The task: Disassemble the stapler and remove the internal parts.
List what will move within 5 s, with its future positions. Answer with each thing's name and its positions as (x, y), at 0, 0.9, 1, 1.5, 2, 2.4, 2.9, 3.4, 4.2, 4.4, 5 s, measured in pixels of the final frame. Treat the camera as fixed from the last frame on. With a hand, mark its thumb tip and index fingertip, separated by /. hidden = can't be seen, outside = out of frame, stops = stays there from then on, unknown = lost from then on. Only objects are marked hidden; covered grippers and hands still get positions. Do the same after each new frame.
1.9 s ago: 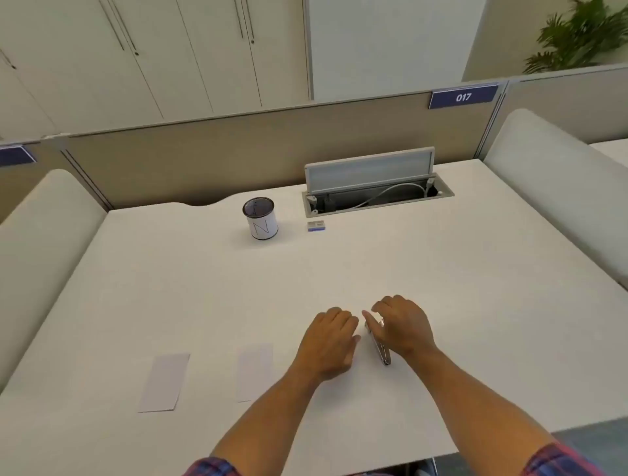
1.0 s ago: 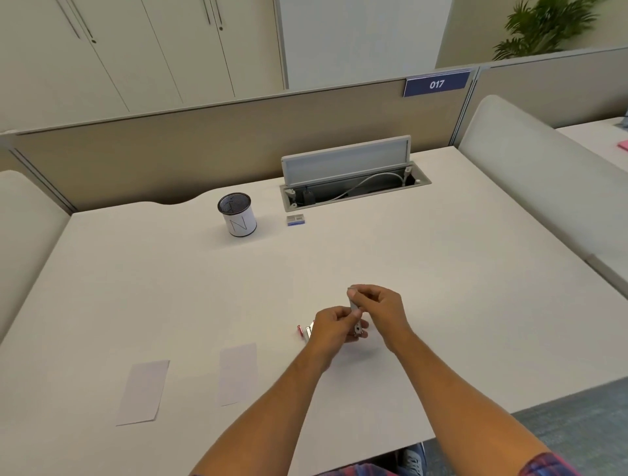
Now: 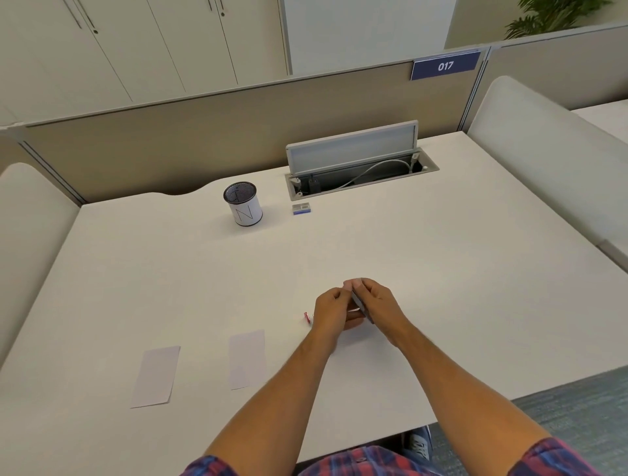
silver metal stapler: (360, 305) (352, 296) (363, 283) (352, 281) (345, 269) (335, 265) (326, 248) (311, 252) (317, 250) (320, 252) (322, 251)
left hand: (348, 284)/(360, 297) (329, 295)/(345, 293) (326, 292)/(336, 286) (351, 286)/(351, 265) (325, 278)/(356, 256) (319, 276)/(347, 251) (313, 254)/(312, 253) (304, 266)/(313, 260) (311, 261)/(314, 256) (313, 262)/(317, 240) (320, 267)/(329, 234)
right hand: (354, 281)/(342, 289) (384, 258)/(371, 262) (393, 255)/(375, 256) (375, 270)/(361, 272) (357, 261)/(346, 265) (349, 257)/(338, 259) (336, 228)/(331, 231) (315, 230)/(312, 226) (328, 235)/(321, 241) (331, 238)/(324, 246) (327, 250)/(324, 244)

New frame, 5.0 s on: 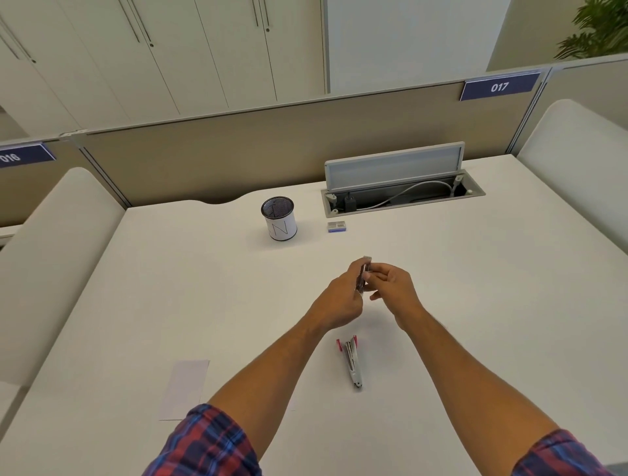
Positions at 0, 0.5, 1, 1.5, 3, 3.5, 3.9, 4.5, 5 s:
silver metal stapler: (362, 278) (360, 275) (361, 276) (359, 274) (352, 287) (349, 285) (350, 286) (356, 260) (355, 261)
left hand: (358, 293)/(369, 259) (355, 290)/(366, 259) (357, 290)/(366, 260) (346, 296)/(358, 273) (351, 272)/(363, 267) (347, 272)/(360, 268) (348, 274)/(361, 272) (352, 258)/(349, 252) (356, 259)/(359, 248)
right hand: (365, 276)/(362, 268) (360, 277)/(359, 264) (360, 277)/(362, 264) (360, 277)/(357, 258) (363, 248)/(363, 242) (356, 260)/(358, 242) (362, 250)/(359, 241) (359, 256)/(357, 248) (361, 257)/(360, 248)

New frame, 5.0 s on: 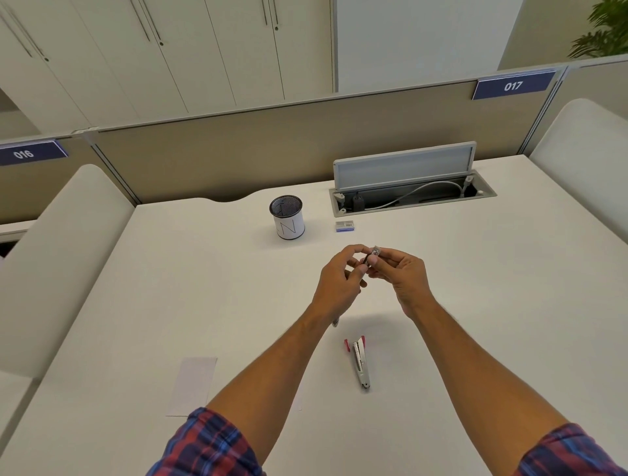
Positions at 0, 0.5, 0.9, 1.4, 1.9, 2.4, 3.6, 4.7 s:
silver metal stapler: (365, 261) (364, 264) (364, 264) (359, 268) (361, 260) (361, 261) (358, 266) (354, 283)
left hand: (366, 260)/(369, 248) (361, 263)/(370, 249) (361, 263)/(369, 246) (356, 271)/(358, 267) (361, 266)/(351, 248) (357, 269)/(364, 242) (355, 273)/(358, 263) (355, 280)/(359, 285)
right hand: (371, 257)/(370, 248) (369, 257)/(368, 251) (369, 256)/(368, 248) (362, 263)/(360, 258) (369, 252)/(364, 245) (369, 250)/(365, 242) (363, 256)/(362, 251) (369, 261)/(364, 254)

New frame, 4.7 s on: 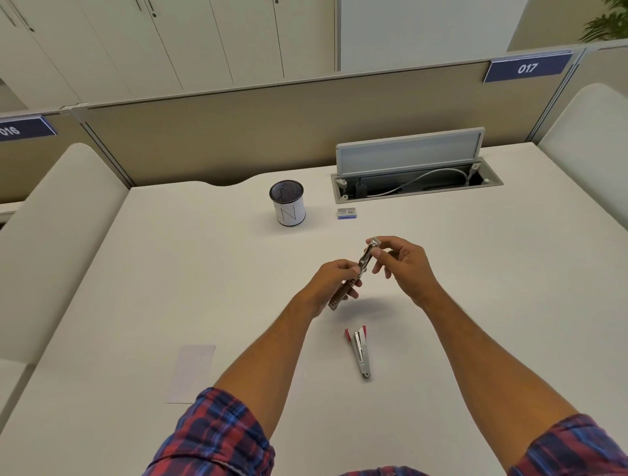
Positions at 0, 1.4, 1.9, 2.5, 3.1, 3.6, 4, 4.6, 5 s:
silver metal stapler: (357, 273) (360, 287) (359, 275) (359, 275) (359, 298) (358, 281) (357, 288) stops
left hand: (358, 269)/(362, 275) (341, 291)/(352, 288) (348, 284)/(358, 280) (347, 287)/(358, 284) (344, 298)/(356, 292) (342, 289)/(349, 279) (333, 288)/(343, 284) (334, 290)/(342, 283) (348, 290)/(344, 293)
right hand: (373, 250)/(368, 243) (375, 288)/(369, 287) (374, 272)/(368, 267) (368, 272)/(363, 265) (376, 303)/(368, 297) (378, 282)/(371, 279) (379, 293)/(374, 286) (372, 293)/(369, 294) (364, 294)/(365, 297)

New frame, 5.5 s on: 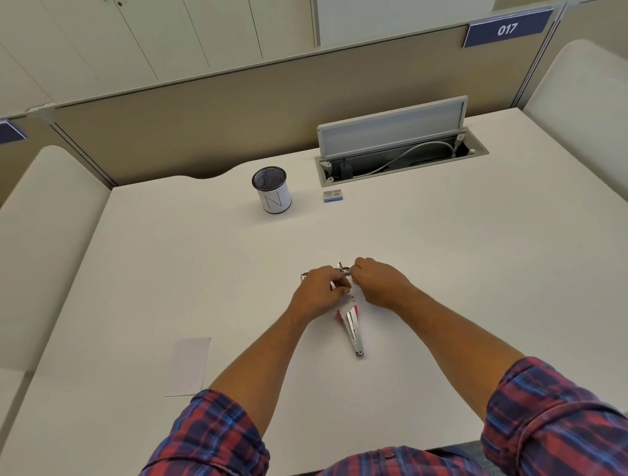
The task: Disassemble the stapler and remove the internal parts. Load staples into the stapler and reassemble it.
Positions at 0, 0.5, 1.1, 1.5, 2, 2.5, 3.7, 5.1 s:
left hand: (345, 291)/(348, 291) (349, 301)/(356, 298) (346, 298)/(349, 298) (347, 292)/(347, 294) (274, 186)/(274, 185) (263, 171)/(264, 170) (328, 206)/(324, 188) (323, 210)/(326, 198)
right hand: (366, 278)/(359, 276) (370, 277)/(369, 280) (366, 276)/(368, 278) (364, 281)/(367, 280) (299, 189)/(295, 187) (277, 172)/(273, 170) (340, 204)/(338, 193) (350, 201)/(348, 199)

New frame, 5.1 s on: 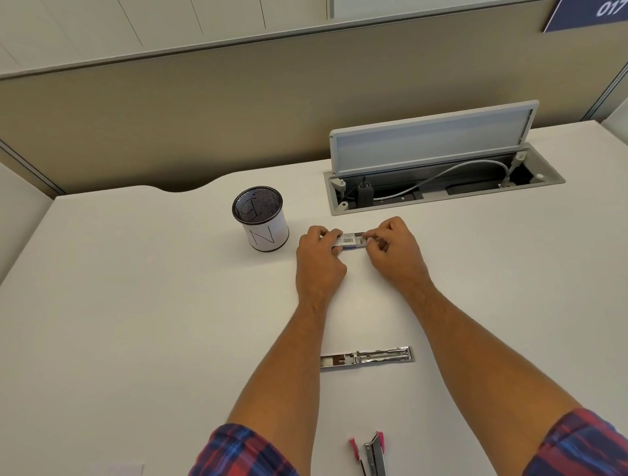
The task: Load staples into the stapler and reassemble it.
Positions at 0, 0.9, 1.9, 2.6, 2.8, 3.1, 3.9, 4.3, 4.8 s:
strip of staples: hidden (396, 233) (372, 242) (371, 239) (377, 241) (378, 276) (387, 402) (383, 431) (380, 368)
left hand: (333, 250)/(337, 234) (333, 249)/(337, 231) (335, 250)/(339, 233) (339, 251)/(337, 229) (334, 254)/(329, 239) (323, 272)/(325, 262) (357, 431)/(343, 442) (353, 442)/(335, 453) (346, 390)/(346, 350)
right hand: (371, 239)/(368, 235) (391, 233)/(385, 231) (367, 242)/(363, 234) (369, 241)/(365, 236) (374, 244)/(371, 236) (375, 279)/(371, 273) (382, 414)/(382, 409) (382, 437)/(381, 434) (383, 378)/(376, 367)

